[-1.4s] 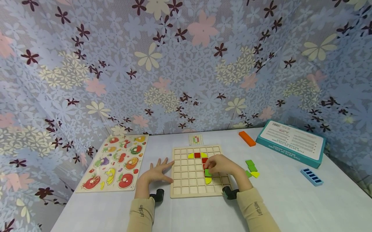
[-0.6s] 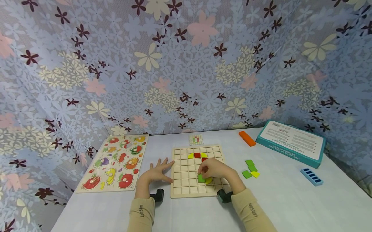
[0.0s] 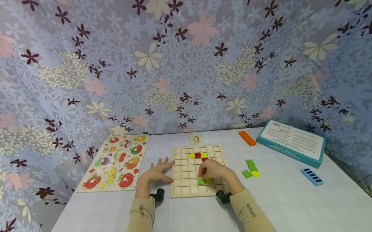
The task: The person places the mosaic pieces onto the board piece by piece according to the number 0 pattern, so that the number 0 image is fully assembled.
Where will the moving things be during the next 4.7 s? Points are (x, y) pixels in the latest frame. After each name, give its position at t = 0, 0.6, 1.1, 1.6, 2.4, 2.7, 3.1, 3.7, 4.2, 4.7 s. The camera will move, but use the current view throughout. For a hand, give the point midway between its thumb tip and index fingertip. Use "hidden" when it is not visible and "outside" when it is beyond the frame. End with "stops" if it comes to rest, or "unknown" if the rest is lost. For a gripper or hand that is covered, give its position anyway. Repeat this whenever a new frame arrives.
yellow quarter-circle mosaic tile: (256, 175) (256, 175) (256, 175) (256, 175) (256, 175) (255, 174) (257, 176) (255, 173) (248, 172) (239, 172)
right hand: (205, 177) (205, 177) (216, 173) (234, 173) (254, 174) (258, 175) (259, 177) (256, 176) (249, 173) (243, 172)

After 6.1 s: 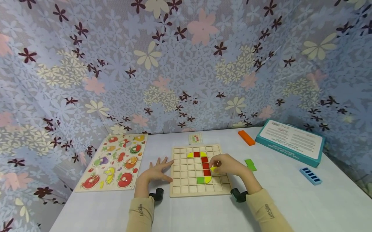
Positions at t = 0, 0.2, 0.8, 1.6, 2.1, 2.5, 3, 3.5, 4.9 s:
yellow quarter-circle mosaic tile: (214, 169) (209, 169) (196, 172) (191, 179) stops
right hand: (217, 169) (212, 169) (200, 171) (195, 177) (196, 178) (196, 178) (202, 170) (215, 162) (237, 156)

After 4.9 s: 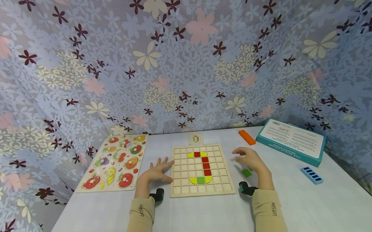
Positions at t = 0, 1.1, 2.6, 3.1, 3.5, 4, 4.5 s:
green square mosaic tile: hidden (247, 163) (235, 156) (225, 155) (217, 156) (208, 158) (201, 159)
right hand: (237, 156) (249, 160) (237, 155) (228, 154) (220, 154) (212, 155) (205, 155)

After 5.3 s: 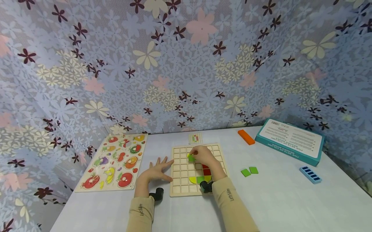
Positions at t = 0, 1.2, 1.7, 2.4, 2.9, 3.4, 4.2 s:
right hand: (196, 155) (197, 158) (197, 159) (208, 158) (216, 160) (221, 161) (237, 167)

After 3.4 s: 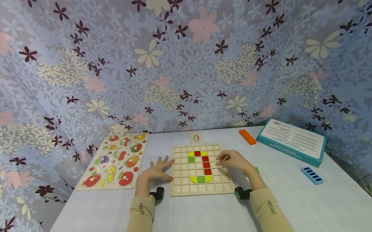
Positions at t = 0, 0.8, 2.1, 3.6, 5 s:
green square mosaic tile: (247, 173) (247, 173) (240, 165) (217, 161) (193, 164)
right hand: (222, 161) (238, 167) (241, 165) (221, 158) (198, 161)

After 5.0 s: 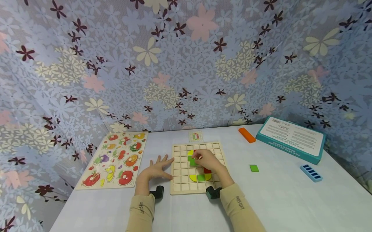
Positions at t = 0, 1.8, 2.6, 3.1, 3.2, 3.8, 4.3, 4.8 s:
right hand: (198, 159) (198, 163) (217, 160) (232, 161) (235, 161) (246, 161) (253, 165) (256, 166)

